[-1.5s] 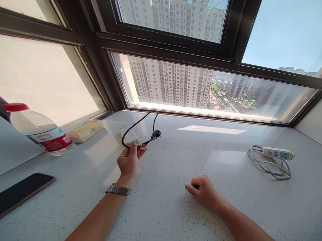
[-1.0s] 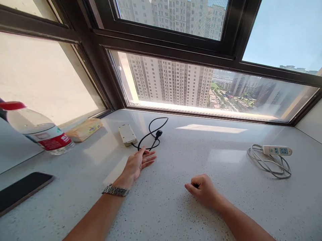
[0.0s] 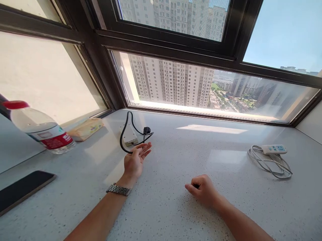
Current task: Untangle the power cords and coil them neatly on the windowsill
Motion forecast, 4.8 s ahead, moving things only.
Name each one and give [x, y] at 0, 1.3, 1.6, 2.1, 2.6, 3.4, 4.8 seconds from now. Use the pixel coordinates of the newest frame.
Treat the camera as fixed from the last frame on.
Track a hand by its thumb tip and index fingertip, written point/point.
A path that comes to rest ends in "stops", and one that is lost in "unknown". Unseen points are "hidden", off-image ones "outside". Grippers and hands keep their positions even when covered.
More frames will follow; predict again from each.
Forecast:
cream power strip with black cord: [129, 136] [144, 143] stops
left hand: [141, 148]/[146, 146] [170, 159]/[173, 159] [172, 160]/[174, 159] [163, 122]/[170, 131] [205, 140]/[206, 150] [86, 107]/[105, 119] [204, 141]/[189, 148]
right hand: [186, 186]/[199, 190] [184, 151]/[183, 152] [188, 149]/[187, 148] [186, 148]/[184, 147] [226, 127]/[219, 131] [201, 146]/[208, 151] [218, 166]/[204, 161]

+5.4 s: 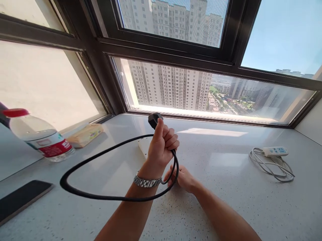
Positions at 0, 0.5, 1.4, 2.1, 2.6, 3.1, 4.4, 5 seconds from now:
cream power strip with black cord: [144, 148] [156, 165] [191, 163] [191, 171] [202, 185] [211, 196] [208, 174] [205, 195]
left hand: [162, 114]/[160, 138] [144, 111]/[140, 137] [55, 128]/[64, 153] [179, 128]/[167, 143] [205, 151]/[199, 157] [219, 168]/[208, 165] [188, 130]/[178, 146] [201, 145]/[195, 154]
right hand: [171, 163]/[163, 180] [185, 156]/[187, 173] [206, 147]/[210, 153] [219, 165]/[236, 174] [200, 163]/[205, 173] [206, 152]/[213, 175] [199, 169]/[194, 163] [192, 165]/[188, 169]

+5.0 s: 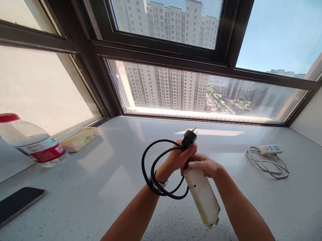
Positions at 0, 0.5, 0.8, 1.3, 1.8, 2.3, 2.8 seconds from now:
cream power strip with black cord: [201, 194] [215, 175] [233, 174] [241, 157] [243, 154] [248, 148] [248, 148]
left hand: [197, 145]/[192, 154] [187, 141]/[191, 148] [190, 147]/[192, 151] [191, 149]/[192, 153] [192, 150]/[192, 154] [194, 151]/[193, 155] [194, 152]/[194, 156]
right hand: [189, 165]/[185, 170] [203, 146]/[201, 151] [222, 151]/[224, 156] [247, 144]/[252, 146] [237, 162]/[239, 156] [244, 154]/[249, 151] [217, 172]/[229, 176]

